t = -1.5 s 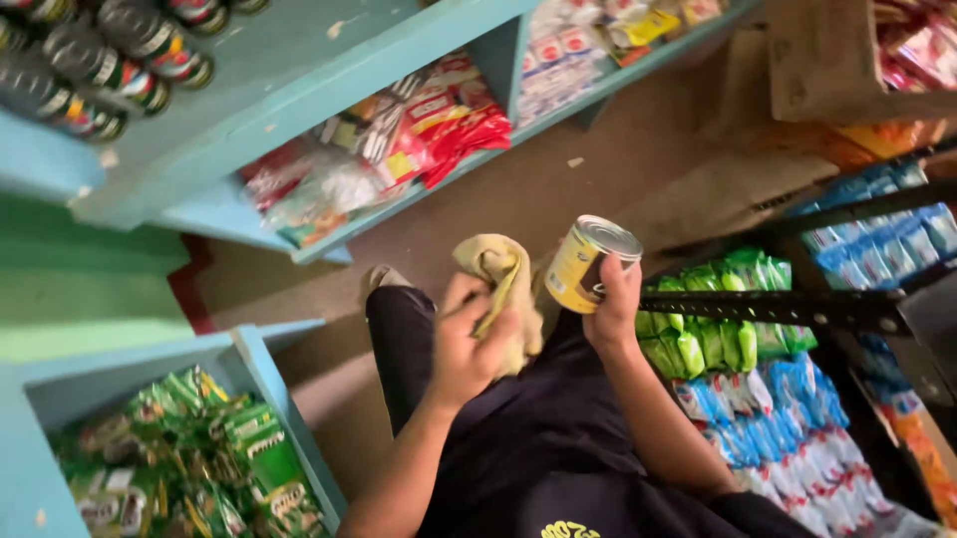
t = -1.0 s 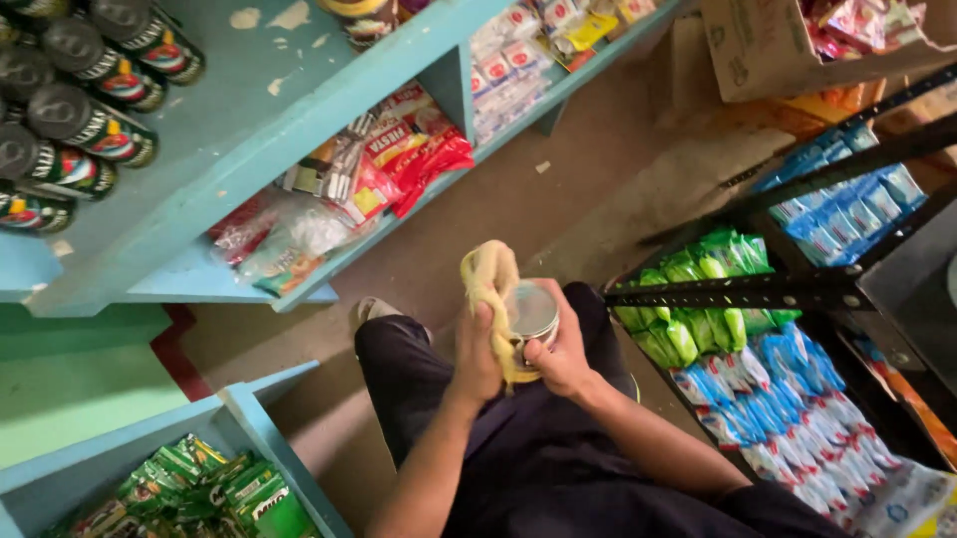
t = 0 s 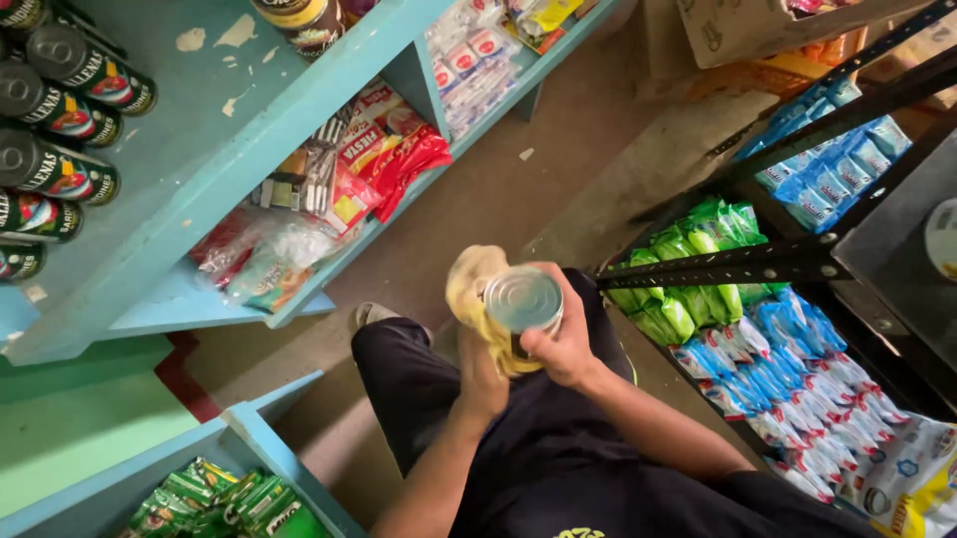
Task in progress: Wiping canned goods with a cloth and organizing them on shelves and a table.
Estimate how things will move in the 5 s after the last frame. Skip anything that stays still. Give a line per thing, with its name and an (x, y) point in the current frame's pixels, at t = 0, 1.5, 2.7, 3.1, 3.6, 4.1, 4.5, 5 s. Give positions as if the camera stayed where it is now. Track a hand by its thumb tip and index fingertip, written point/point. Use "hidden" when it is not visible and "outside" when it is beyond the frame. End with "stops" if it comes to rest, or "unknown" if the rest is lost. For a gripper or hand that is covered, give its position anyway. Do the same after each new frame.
yellow and brown labelled can: (523, 312) (530, 271) (533, 289) (521, 271) (528, 295) (508, 331) (495, 307) (500, 312)
yellow cloth: (478, 296) (509, 323) (474, 279) (551, 315) (475, 304) (471, 310) (465, 335) (469, 354)
left hand: (499, 343)/(487, 312) (505, 325)/(492, 304) (515, 328)/(494, 276) (541, 349)/(535, 317) (487, 304)/(479, 263) (460, 291)/(473, 293) (496, 331)/(481, 343) (476, 324)/(477, 346)
right hand: (517, 351)/(513, 273) (560, 260)/(532, 273) (539, 279)/(534, 252) (539, 265)/(525, 269) (537, 288)/(532, 265) (509, 348)/(499, 291) (499, 303)/(491, 271) (500, 311)/(496, 276)

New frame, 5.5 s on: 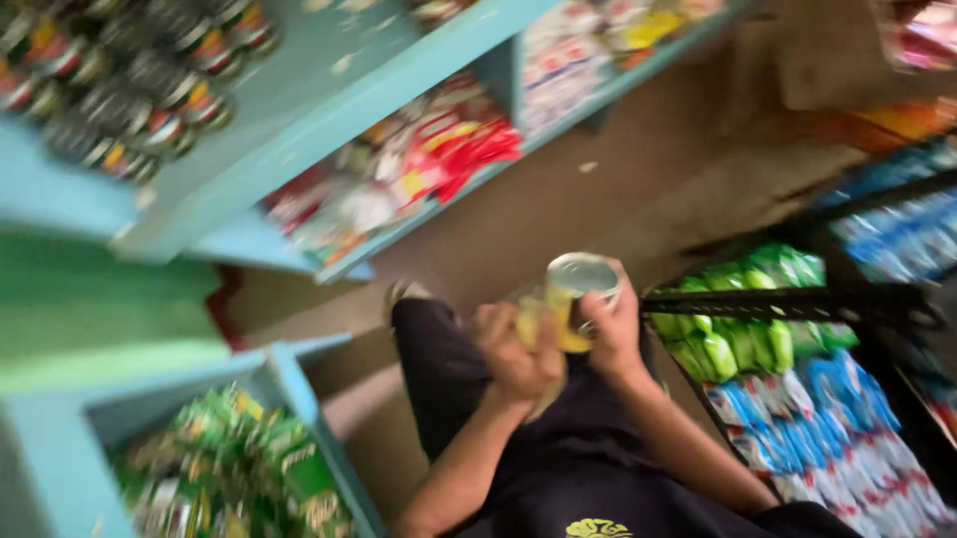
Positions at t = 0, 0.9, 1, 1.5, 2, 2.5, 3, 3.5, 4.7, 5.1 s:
yellow and brown labelled can: (580, 299) (591, 310) (592, 311) (597, 316) (574, 316) (591, 265) (565, 318) (568, 329) (631, 317) (644, 334)
yellow cloth: (538, 332) (545, 273) (591, 298) (530, 289) (539, 275) (543, 277) (536, 270) (549, 283) (590, 338) (603, 342)
left hand: (552, 311)/(542, 327) (533, 282)/(521, 262) (598, 310)/(574, 306) (551, 259)/(489, 251) (552, 309)/(543, 276) (592, 335)/(541, 276) (517, 305)/(537, 271) (548, 311)/(534, 268) (424, 11)/(343, 3) outside
right hand: (581, 296)/(592, 266) (595, 291)/(579, 320) (595, 285)/(575, 304) (602, 316)/(590, 278) (566, 325)/(568, 276) (602, 267)/(602, 240) (579, 332)/(557, 275) (590, 330)/(554, 290) (667, 318)/(608, 286) (671, 328)/(635, 304)

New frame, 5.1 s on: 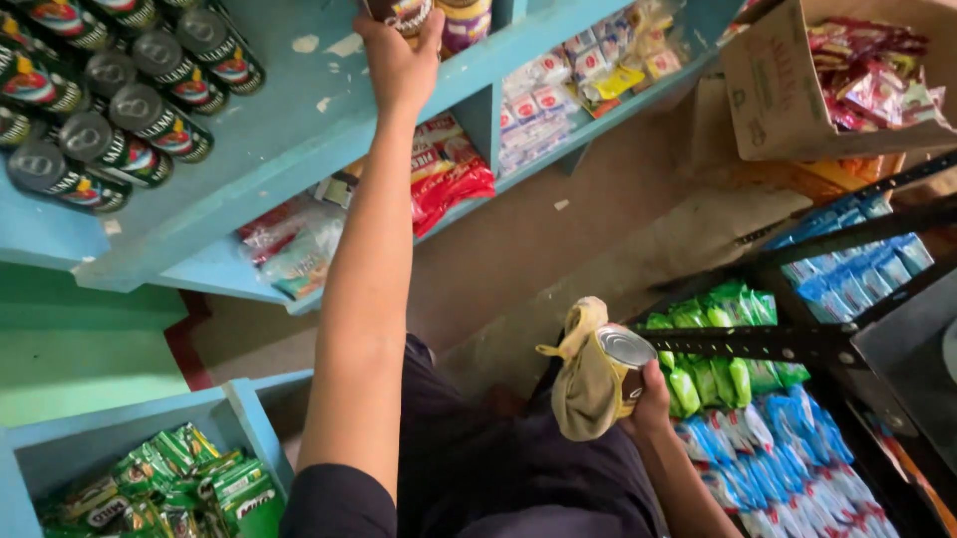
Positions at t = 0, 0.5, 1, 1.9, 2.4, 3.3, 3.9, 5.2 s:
yellow and brown labelled can: (624, 368) (622, 355) (595, 347) (536, 379) (432, 379) (440, 343) (470, 350) (227, 158)
yellow cloth: (585, 374) (580, 361) (572, 350) (486, 391) (363, 324) (384, 311) (422, 385) (153, 242)
brown and yellow Choco can: (399, 9) (423, 16) (440, 99) stops
left hand: (436, 16)/(385, 14) (459, 40)/(379, 44) (571, 369)/(549, 305) (487, 329)/(489, 348) (348, 332)/(392, 328) (378, 352)/(398, 302) (409, 388)/(409, 366) (118, 228)/(101, 227)
right hand: (650, 362)/(615, 337) (653, 356)/(613, 327) (623, 348)/(592, 322) (547, 326)/(518, 341) (451, 370)/(420, 343) (435, 404)/(428, 309) (478, 406)/(445, 323) (211, 110)/(185, 151)

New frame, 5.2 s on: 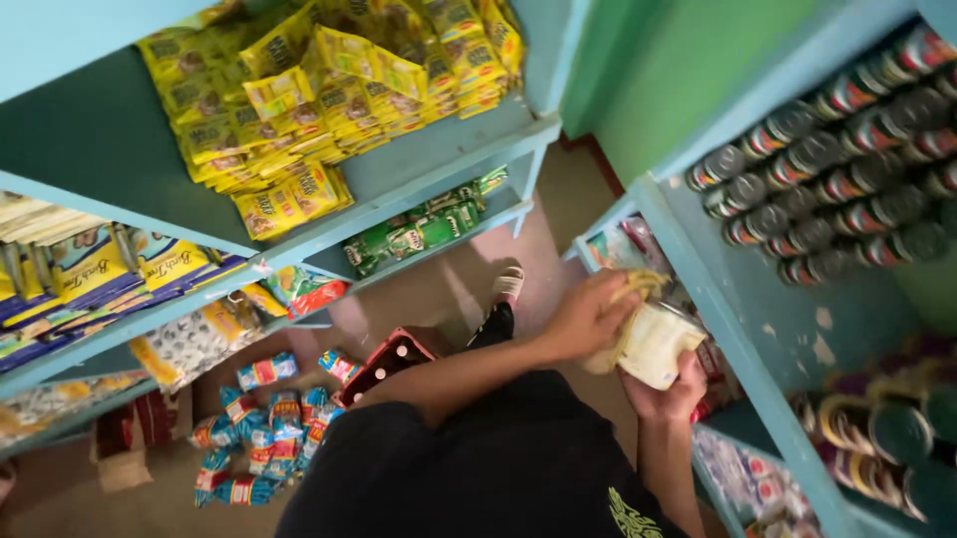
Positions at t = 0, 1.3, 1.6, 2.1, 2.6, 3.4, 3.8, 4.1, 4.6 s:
yellow and brown labelled can: (659, 344) (653, 294) (664, 261) (699, 343) (724, 399) (730, 470) (716, 434) (726, 421) (731, 415)
yellow cloth: (624, 311) (647, 252) (626, 262) (681, 311) (735, 352) (713, 426) (669, 395) (692, 383) (680, 396)
left hand: (642, 302)/(639, 281) (654, 253)/(634, 236) (622, 244)/(618, 243) (695, 302)/(684, 298) (745, 377)/(737, 319) (749, 415)/(731, 432) (683, 391)/(681, 408) (731, 389)/(709, 379) (702, 443)/(703, 391)
right hand: (698, 354)/(668, 316) (703, 282)/(654, 250) (709, 258)/(667, 230) (732, 360)/(709, 320) (762, 424)/(737, 366) (783, 513)/(771, 462) (771, 456)/(747, 421) (708, 427)/(750, 411) (732, 436)/(760, 406)

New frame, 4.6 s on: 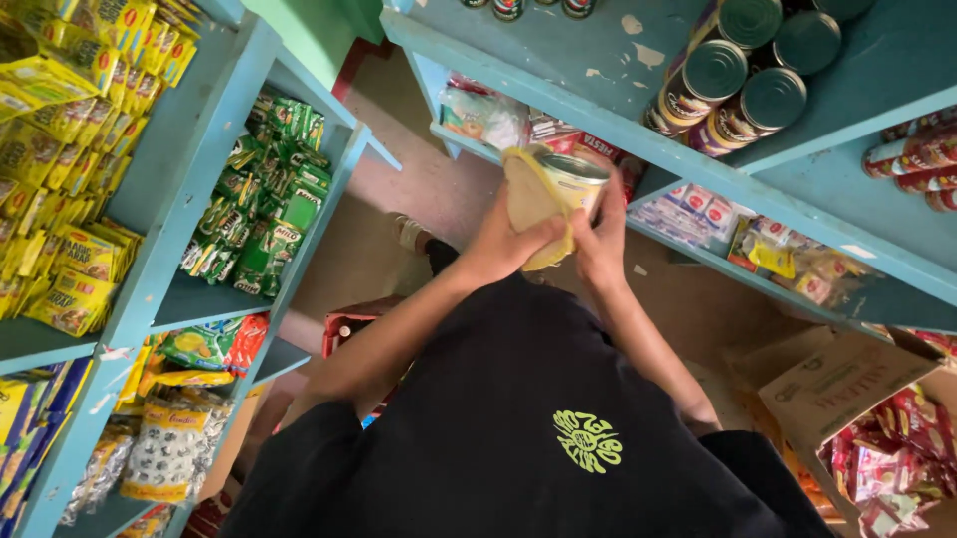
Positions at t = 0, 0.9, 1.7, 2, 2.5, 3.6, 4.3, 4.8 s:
yellow and brown labelled can: (570, 191) (567, 180) (596, 217) (583, 227) (580, 210) (619, 218) (625, 230) (566, 233)
yellow cloth: (534, 206) (518, 193) (543, 208) (539, 208) (525, 177) (574, 215) (572, 208) (511, 195)
left hand: (578, 227)/(547, 179) (570, 241)/(533, 169) (569, 255)/(566, 209) (558, 270)/(562, 204) (556, 201)/(554, 181) (626, 275)/(602, 196) (616, 273)/(604, 202) (535, 187)/(547, 194)
right hand: (578, 217)/(588, 152) (571, 240)/(597, 143) (586, 264)/(593, 182) (579, 274)/(571, 179) (530, 270)/(585, 184) (641, 256)/(629, 170) (681, 247)/(641, 187) (637, 231)/(590, 178)

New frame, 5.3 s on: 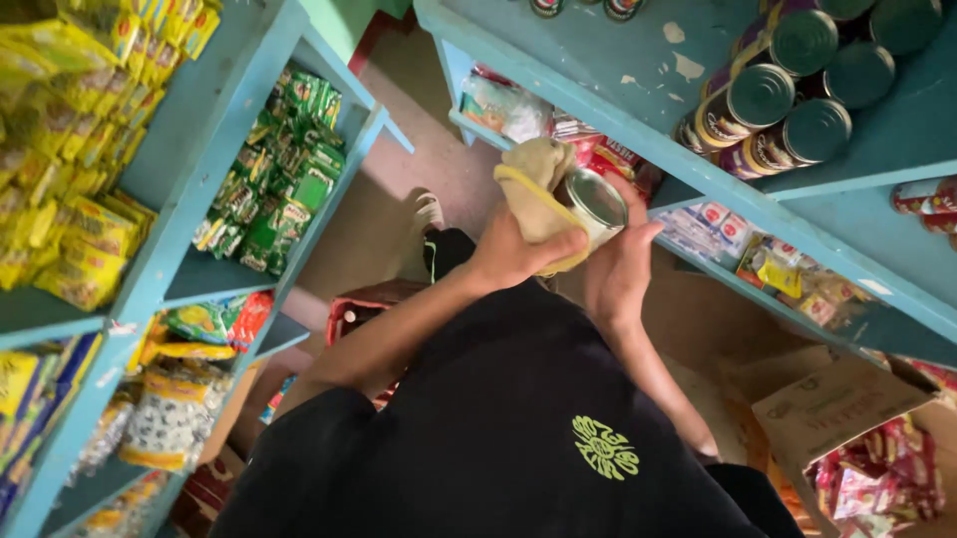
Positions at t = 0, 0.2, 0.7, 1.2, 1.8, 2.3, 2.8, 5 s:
yellow and brown labelled can: (589, 211) (596, 235) (587, 252) (543, 252) (519, 273) (592, 371) (630, 424) (578, 304)
yellow cloth: (537, 194) (547, 201) (546, 209) (535, 193) (524, 229) (589, 291) (606, 302) (587, 345)
left hand: (586, 253)/(556, 196) (580, 215)/(584, 214) (569, 235)/(564, 217) (551, 226)/(555, 226) (533, 241)/(521, 245) (587, 322)/(608, 298) (562, 303)/(588, 307) (627, 310)/(601, 340)
right hand: (656, 232)/(603, 170) (617, 251)/(619, 186) (575, 250)/(603, 221) (530, 262)/(568, 242) (463, 267)/(556, 259) (536, 338)/(632, 380) (576, 380)/(673, 445) unknown

